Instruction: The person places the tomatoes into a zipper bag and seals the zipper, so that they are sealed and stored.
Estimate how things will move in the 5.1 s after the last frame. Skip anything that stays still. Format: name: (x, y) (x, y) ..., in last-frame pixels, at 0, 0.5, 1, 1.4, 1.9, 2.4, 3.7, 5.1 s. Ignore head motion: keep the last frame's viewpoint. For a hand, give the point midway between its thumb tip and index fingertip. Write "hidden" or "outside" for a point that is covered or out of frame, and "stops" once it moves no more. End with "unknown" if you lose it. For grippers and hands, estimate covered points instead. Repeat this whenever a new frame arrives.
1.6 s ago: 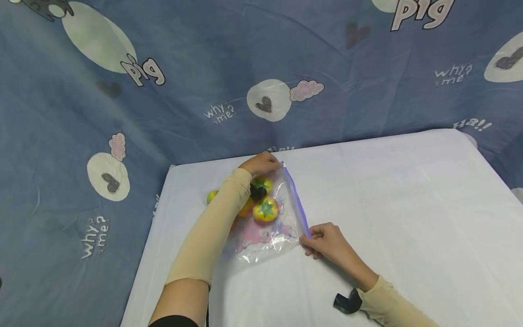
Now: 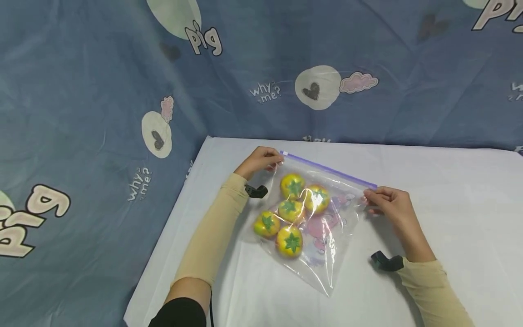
clear zipper bag of tomatoes: (309, 214) (314, 226) (314, 227) (315, 226) (315, 227) (315, 227) (316, 227) (313, 216)
left hand: (275, 161) (264, 173) (260, 176) (261, 174) (261, 173) (261, 173) (262, 173) (255, 167)
right hand: (355, 194) (353, 180) (351, 175) (352, 175) (353, 176) (352, 176) (354, 178) (352, 173)

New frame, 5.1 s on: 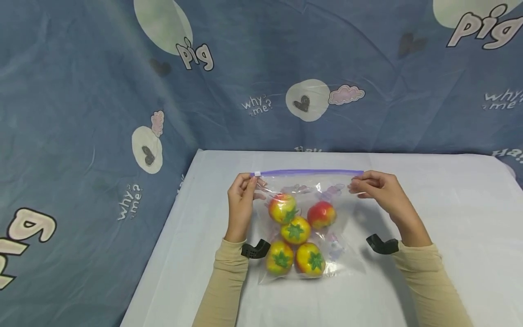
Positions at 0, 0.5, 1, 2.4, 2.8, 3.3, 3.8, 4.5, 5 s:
left hand: (250, 178) (251, 178) (256, 178) (260, 181) stops
right hand: (345, 180) (355, 181) (360, 163) (260, 177) (260, 179) (264, 179) (269, 178) stops

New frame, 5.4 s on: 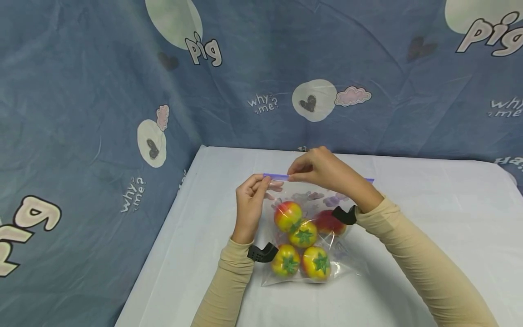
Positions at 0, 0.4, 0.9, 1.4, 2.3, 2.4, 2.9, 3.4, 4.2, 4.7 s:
right hand: (280, 179) (284, 180) (288, 180) (293, 181) (303, 182) (304, 182) (308, 183) (315, 182) (325, 182) (331, 182)

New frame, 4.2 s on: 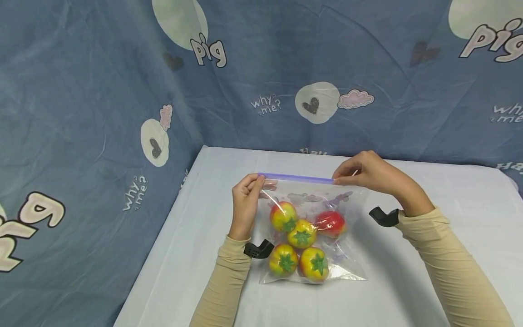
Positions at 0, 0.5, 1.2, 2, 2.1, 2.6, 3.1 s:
right hand: (327, 183) (334, 184) (341, 183) (348, 184) (350, 184) (350, 186) (345, 189)

